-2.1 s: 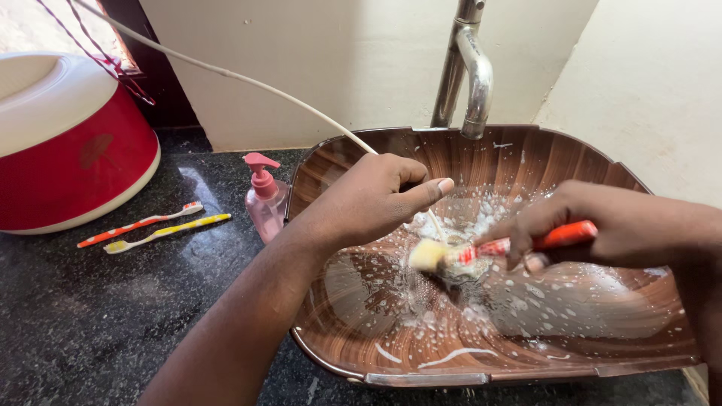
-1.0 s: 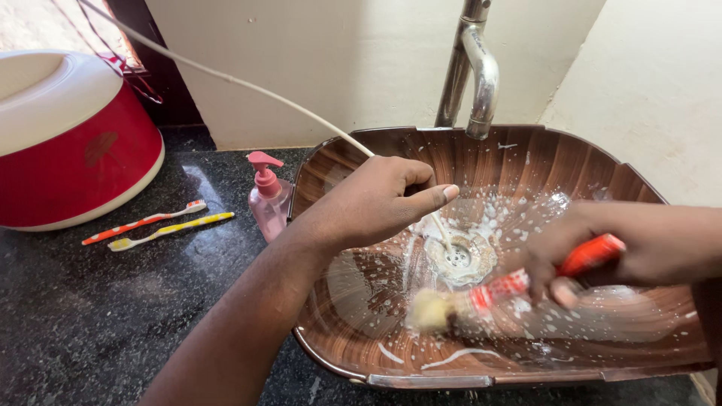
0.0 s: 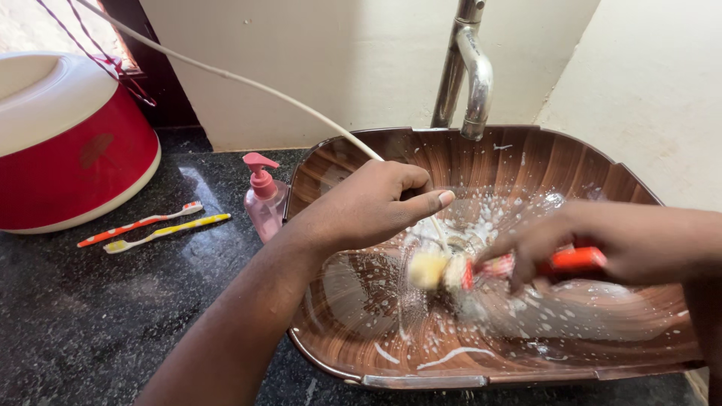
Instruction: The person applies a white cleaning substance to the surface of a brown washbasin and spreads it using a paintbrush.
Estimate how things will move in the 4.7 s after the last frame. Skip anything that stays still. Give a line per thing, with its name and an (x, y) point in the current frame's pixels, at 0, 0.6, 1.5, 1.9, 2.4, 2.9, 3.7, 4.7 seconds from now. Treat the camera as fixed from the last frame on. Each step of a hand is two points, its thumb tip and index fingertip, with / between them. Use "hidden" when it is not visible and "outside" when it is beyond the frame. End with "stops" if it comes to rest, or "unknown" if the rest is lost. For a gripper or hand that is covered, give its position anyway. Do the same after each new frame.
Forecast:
red-handled paintbrush: (505, 265) (503, 240) (536, 265) (518, 240) (524, 281) (512, 238) (513, 250) (524, 290)
left hand: (448, 199)/(409, 220) (451, 207)/(412, 220) (446, 205)/(414, 218) (451, 207)/(415, 222) (452, 209)/(414, 221) (455, 212)/(425, 222) (455, 216)/(423, 225) (456, 218)/(423, 224)
right hand: (535, 290)/(519, 303) (531, 262)/(505, 261) (567, 272)/(548, 271) (547, 266)/(531, 272) (561, 277)/(552, 289) (548, 255)/(529, 255) (550, 255)/(538, 267) (575, 294)/(558, 316)

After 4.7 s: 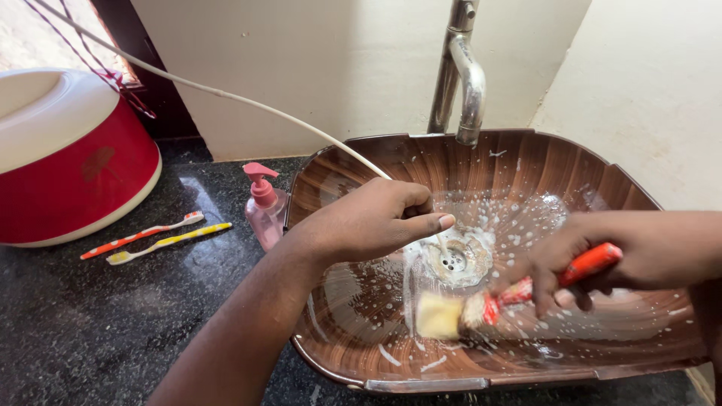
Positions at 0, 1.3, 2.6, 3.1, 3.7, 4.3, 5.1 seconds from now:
red-handled paintbrush: (519, 291) (509, 269) (490, 246) (496, 262) (493, 257) (495, 244) (502, 275)
right hand: (568, 294)/(552, 316) (543, 281)/(524, 286) (530, 271)/(498, 264) (530, 285)/(515, 289) (527, 278)/(510, 276) (527, 264)/(500, 264) (549, 289)/(537, 304)

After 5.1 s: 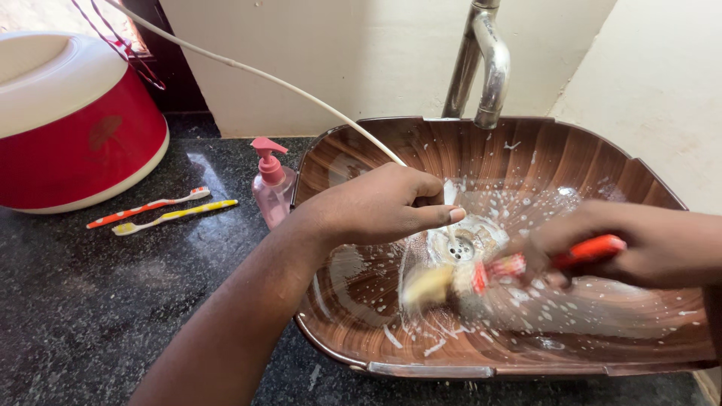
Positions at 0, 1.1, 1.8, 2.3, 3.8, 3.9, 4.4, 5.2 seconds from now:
red-handled paintbrush: (513, 266) (523, 276) (510, 250) (505, 235) (518, 288) (507, 268) (517, 292) (513, 268)
left hand: (461, 217)/(423, 222) (455, 223)/(421, 225) (455, 230)/(428, 222) (458, 233)/(428, 226) stops
right hand: (562, 282)/(549, 297) (563, 285)/(559, 298) (547, 271)/(537, 278) (540, 263)/(518, 258) (553, 290)/(536, 299) (544, 273)/(524, 288) (565, 292)/(540, 298) (549, 293)/(546, 308)

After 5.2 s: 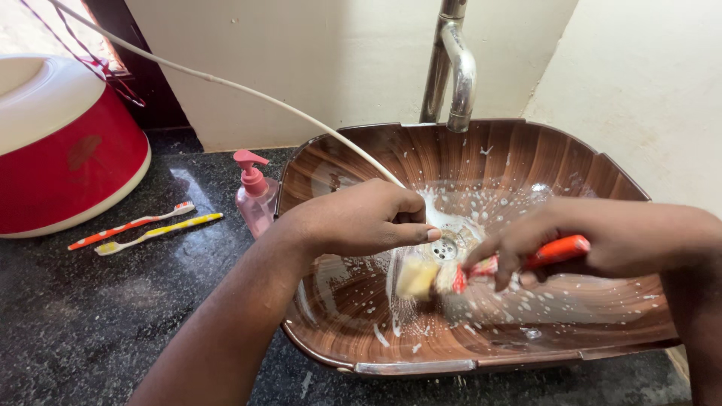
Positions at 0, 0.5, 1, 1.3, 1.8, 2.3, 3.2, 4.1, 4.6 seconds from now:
red-handled paintbrush: (492, 264) (482, 237) (482, 261) (495, 261) (502, 152) (454, 187) (538, 132) (554, 147) (458, 170)
thin white hose: (276, 103) (275, 97) (275, 102) (276, 102) (264, 99) (232, 146) (265, 106) stops
left hand: (437, 237)/(411, 235) (436, 238)/(412, 233) (435, 239)/(409, 237) (434, 237)/(408, 234) (432, 173)/(407, 188) (413, 181)/(390, 184) (404, 184)/(390, 188) (401, 188)/(384, 195) (408, 190)/(387, 193)
right hand: (526, 285)/(524, 300) (516, 256)/(485, 252) (520, 269)/(510, 289) (533, 259)/(524, 276) (519, 139)/(496, 147) (475, 157)/(468, 186) (542, 112)/(550, 120) (545, 127)/(564, 142) (471, 152)/(464, 157)

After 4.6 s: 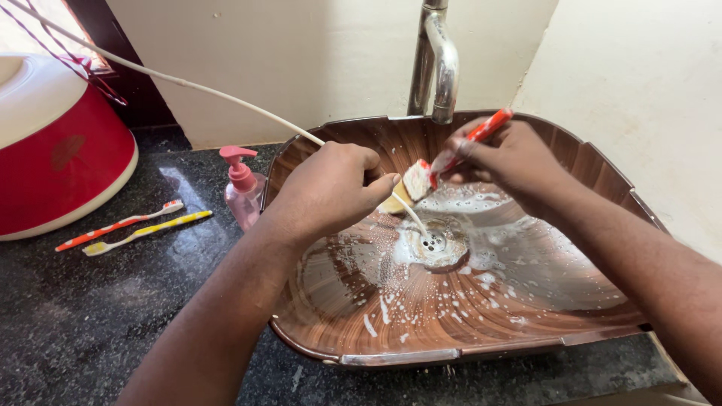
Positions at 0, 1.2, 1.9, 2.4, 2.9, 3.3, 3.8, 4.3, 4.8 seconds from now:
red-handled paintbrush: (444, 161) (578, 119) (599, 108) (448, 167) (602, 144) (487, 160) (648, 219) (543, 231) (517, 235)
thin white hose: (243, 103) (239, 100) (213, 84) (222, 81) (215, 75) (225, 74) (227, 82) stops
left hand: (393, 183)/(373, 187) (396, 184)/(374, 187) (393, 185)/(369, 191) (387, 175)/(361, 185) (400, 170)/(376, 180) (399, 174)/(379, 180) (401, 172)/(382, 181) (397, 174)/(380, 182) (405, 175)/(378, 190)
right hand: (457, 142)/(450, 148) (587, 103)/(583, 107) (608, 81)/(617, 96) (461, 163)/(463, 168) (603, 130)/(593, 137) (485, 155)/(493, 160) (606, 214)/(626, 214) (545, 213)/(560, 235) (519, 235)/(522, 252)

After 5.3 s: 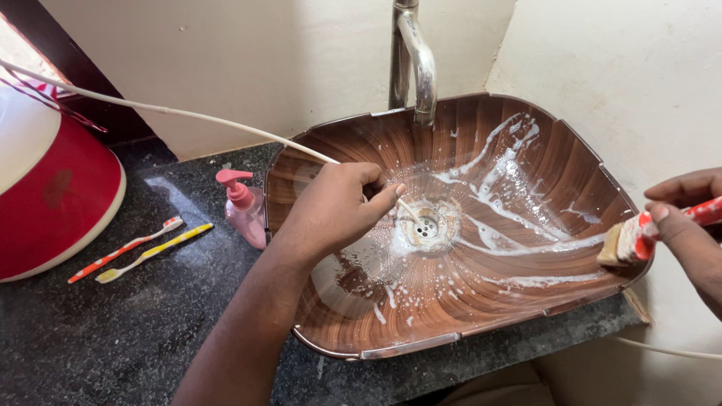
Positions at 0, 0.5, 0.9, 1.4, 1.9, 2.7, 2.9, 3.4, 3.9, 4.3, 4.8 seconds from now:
red-handled paintbrush: (666, 226) (551, 235) (661, 209) (632, 264) (562, 243) (507, 251) (464, 261) (542, 250) (628, 191) (609, 182) (601, 176)
left hand: (400, 189)/(377, 203) (398, 190)/(378, 200) (404, 192)/(381, 201) (399, 199)/(378, 203) stops
right hand: (661, 201)/(661, 191) (563, 245)/(560, 233) (667, 212)/(676, 211) (636, 249)/(639, 244) (568, 254)/(561, 236) (521, 270)/(514, 252) (466, 272)/(463, 255) (553, 262)/(548, 250) (642, 197)/(639, 188) (606, 196)/(613, 189) (603, 179)/(600, 171)

